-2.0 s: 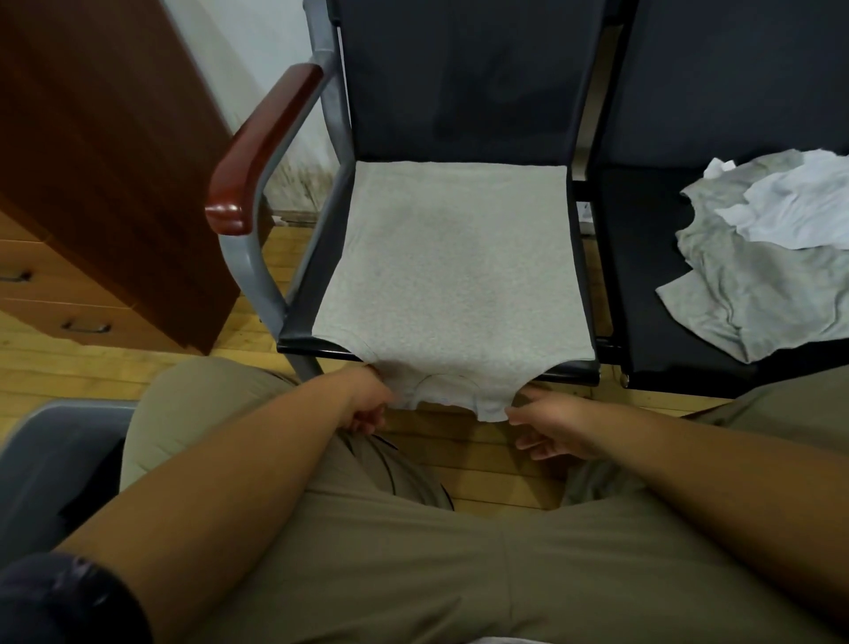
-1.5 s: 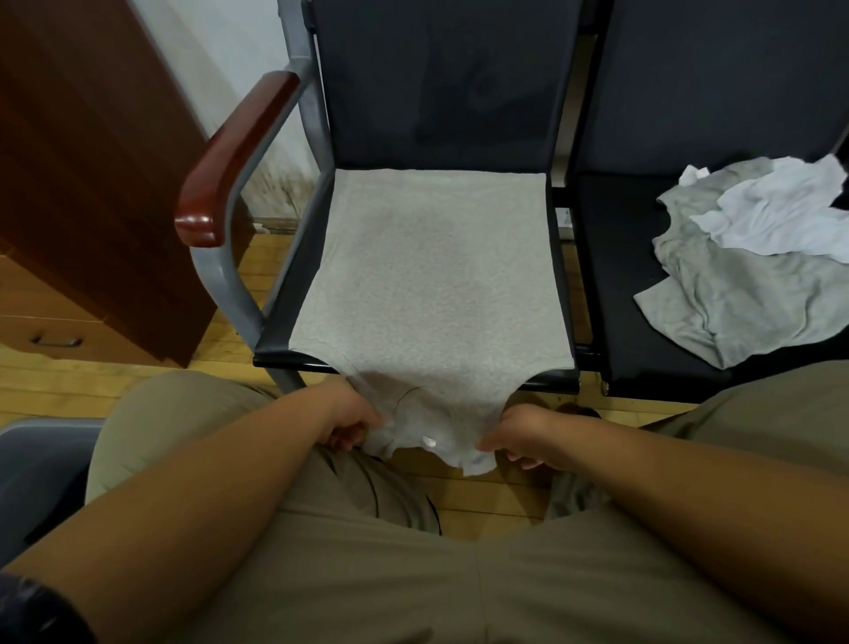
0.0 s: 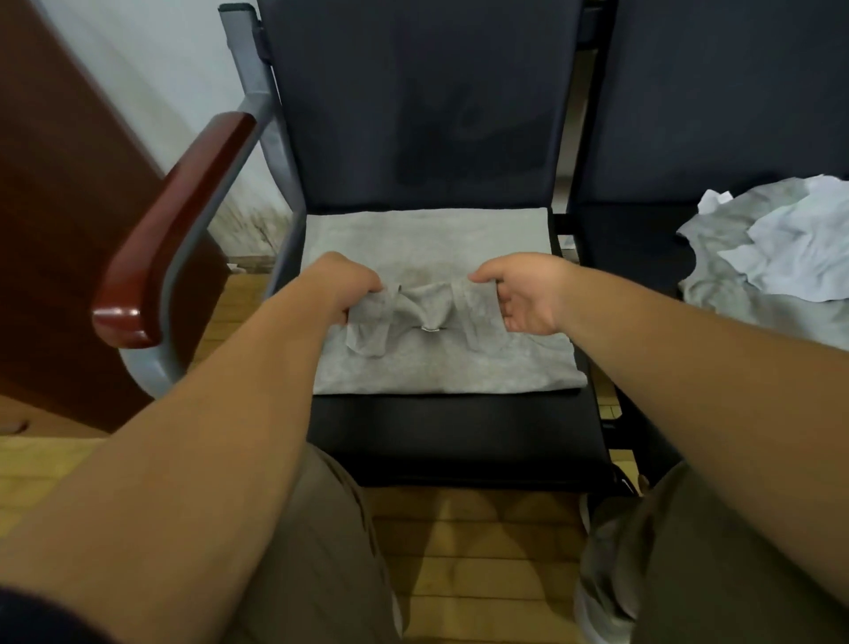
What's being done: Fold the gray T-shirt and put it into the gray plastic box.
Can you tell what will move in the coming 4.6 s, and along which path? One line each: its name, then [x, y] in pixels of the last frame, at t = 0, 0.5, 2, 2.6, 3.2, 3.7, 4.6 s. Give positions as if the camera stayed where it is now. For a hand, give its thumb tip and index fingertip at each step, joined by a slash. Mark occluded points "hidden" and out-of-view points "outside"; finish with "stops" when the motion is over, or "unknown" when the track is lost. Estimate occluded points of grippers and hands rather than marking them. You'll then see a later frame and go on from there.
gray sleeveless T-shirt: [435, 308] [431, 307] [439, 296] [441, 294] [430, 292] stops
left hand: [383, 288]/[364, 288] [374, 339]/[368, 326] [374, 232]/[381, 228] [394, 247]/[404, 242] [308, 294]/[310, 292] [316, 324]/[300, 302] [287, 353]/[278, 336]
right hand: [474, 289]/[474, 291] [474, 326]/[490, 305] [480, 219]/[468, 220] [478, 241]/[473, 224] [566, 322]/[562, 323] [549, 316]/[554, 319] [513, 339]/[524, 339]

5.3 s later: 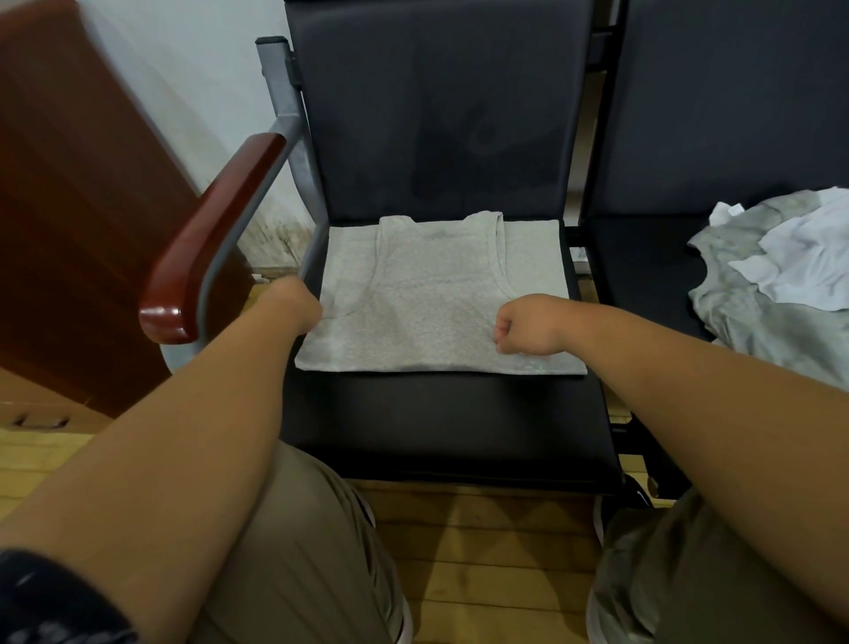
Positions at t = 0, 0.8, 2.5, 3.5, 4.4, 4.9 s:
gray sleeveless T-shirt: [438, 299] [444, 332] [436, 351] [487, 334] [479, 314] [476, 306]
left hand: [301, 308]/[297, 309] [375, 407]/[383, 408] [334, 365]/[344, 359] [449, 358]/[445, 367] [577, 395]/[594, 397] [556, 379]/[565, 370]
right hand: [502, 347]/[502, 343] [504, 384]/[514, 381] [339, 223]/[347, 236] [490, 234]/[485, 243] [566, 272]/[548, 254] [555, 245]/[548, 249]

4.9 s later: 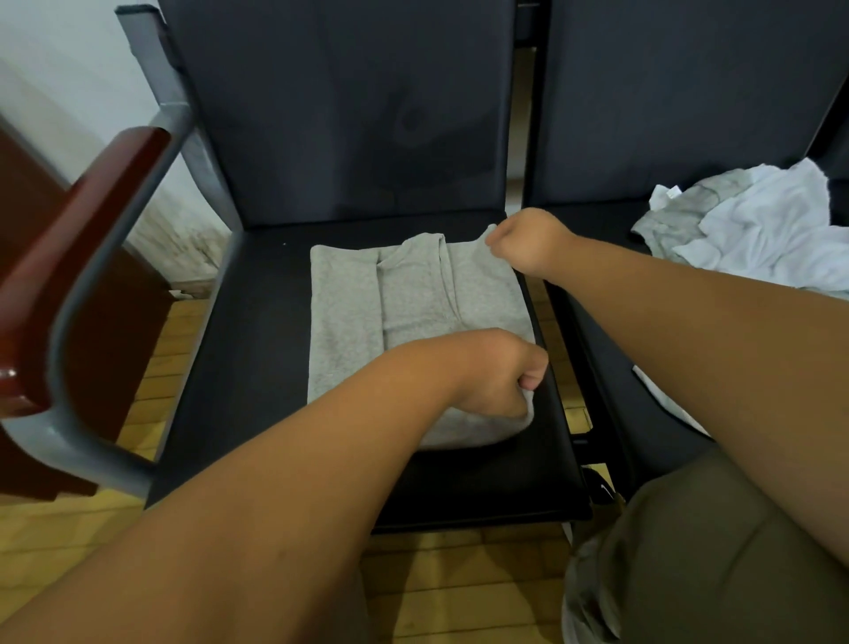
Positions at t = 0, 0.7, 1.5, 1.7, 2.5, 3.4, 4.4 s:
gray sleeveless T-shirt: [418, 319] [375, 348] [355, 345] [360, 353] [362, 327] [375, 399] [379, 352]
left hand: [511, 401]/[520, 392] [348, 437]/[345, 416] [367, 460]/[367, 437] [374, 492]/[372, 444] [357, 362]/[354, 334] [321, 431]/[338, 415] [333, 334]/[323, 319]
right hand: [498, 244]/[492, 248] [359, 235]/[351, 228] [379, 304]/[380, 303] [414, 361]/[408, 363] [386, 370]/[385, 363] [393, 402]/[391, 403] [388, 311]/[397, 282]

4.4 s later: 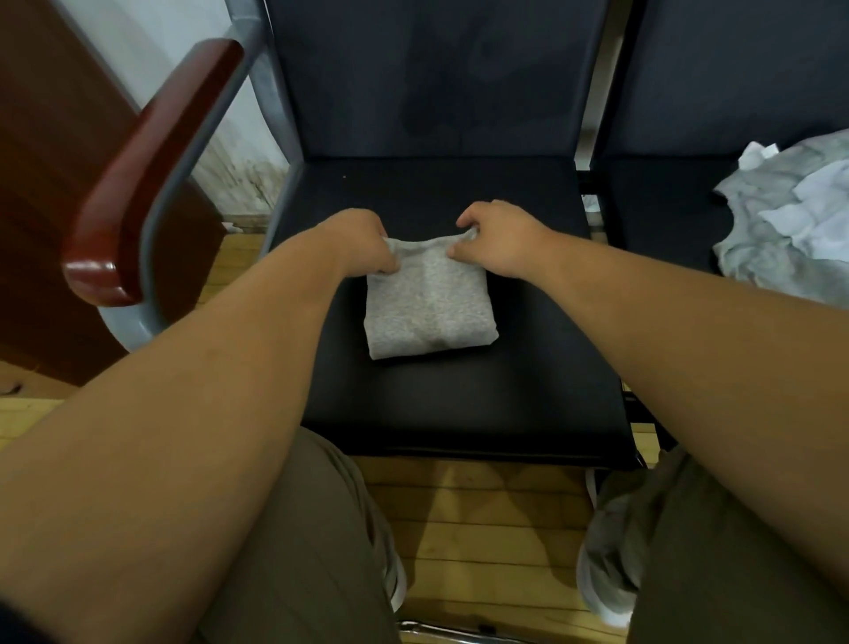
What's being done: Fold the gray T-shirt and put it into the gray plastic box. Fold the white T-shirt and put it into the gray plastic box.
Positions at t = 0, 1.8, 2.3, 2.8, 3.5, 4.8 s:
gray sleeveless T-shirt: [428, 295] [70, 555] [206, 603] [206, 603] [206, 603] hidden
left hand: [392, 267]/[382, 253] outside outside outside [173, 373]/[197, 392] [706, 351]/[713, 352]
right hand: [448, 250]/[458, 222] outside [94, 544]/[99, 531] [75, 557]/[95, 542] [261, 315]/[274, 335] outside

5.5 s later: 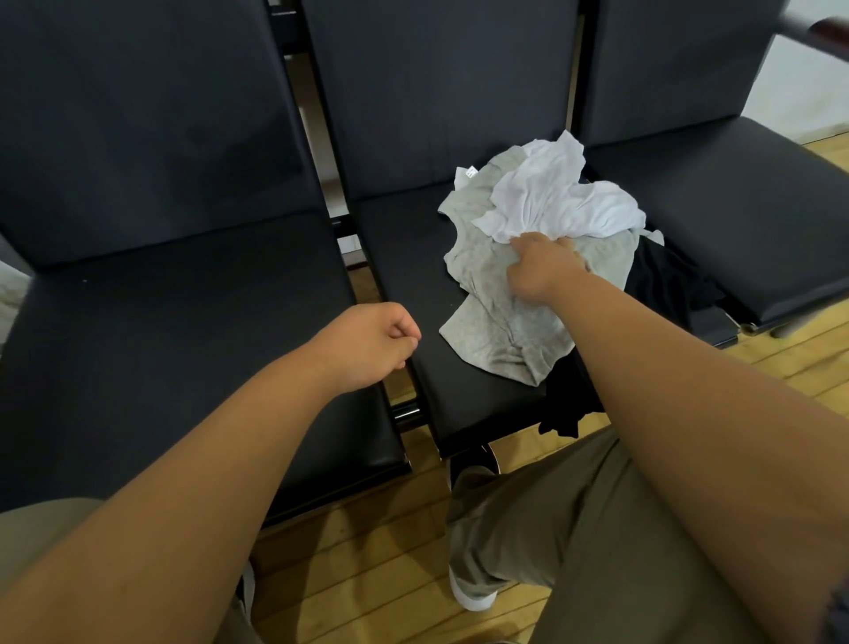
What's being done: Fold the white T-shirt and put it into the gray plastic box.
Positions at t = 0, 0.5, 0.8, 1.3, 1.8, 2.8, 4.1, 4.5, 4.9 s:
white sleeveless T-shirt: [557, 202] [520, 195] [493, 244] [339, 259] [281, 337] [286, 304] [270, 388] [254, 494] outside
left hand: [414, 339]/[422, 339] [383, 282]/[383, 257] [335, 248]/[340, 256] [169, 243]/[205, 252] [50, 200]/[97, 227] [250, 327]/[261, 312] [140, 344]/[141, 382] [171, 490]/[166, 481] [7, 582]/[55, 594]
right hand: [520, 273]/[516, 245] [443, 222]/[400, 201] [362, 229]/[318, 209] [296, 176]/[266, 148] [74, 242]/[108, 255] [178, 115]/[180, 129] [319, 275]/[333, 265] [269, 428]/[284, 431] [184, 519]/[191, 526]

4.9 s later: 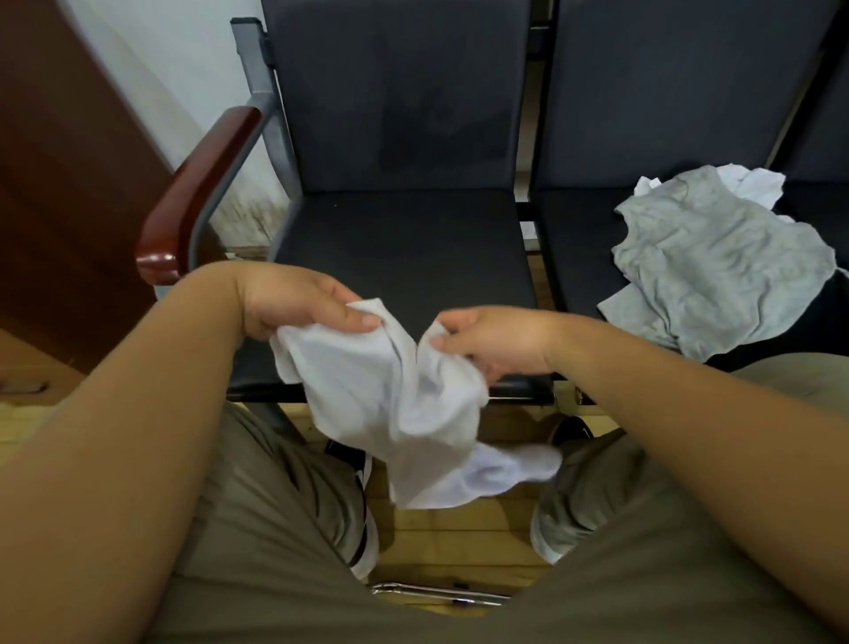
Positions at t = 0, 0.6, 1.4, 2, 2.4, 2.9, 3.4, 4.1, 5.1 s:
white sleeveless T-shirt: [405, 405] [439, 317] [426, 296] [424, 314] [425, 326] [422, 324] [408, 312] [403, 304] [400, 313]
left hand: [373, 328]/[375, 352] [309, 298]/[313, 272] [281, 114]/[279, 129] [317, 207]/[309, 211] [313, 228]/[306, 218] [370, 282]/[345, 255] [357, 246]/[337, 222] [301, 256]/[283, 267] [273, 338]/[264, 354]
right hand: [431, 348]/[428, 358] [605, 145]/[600, 167] [614, 123]/[603, 130] [531, 193]/[526, 196] [519, 230]/[520, 223] [459, 275]/[470, 248] [444, 244]/[456, 220] [465, 259]/[479, 233] [478, 343]/[476, 312]

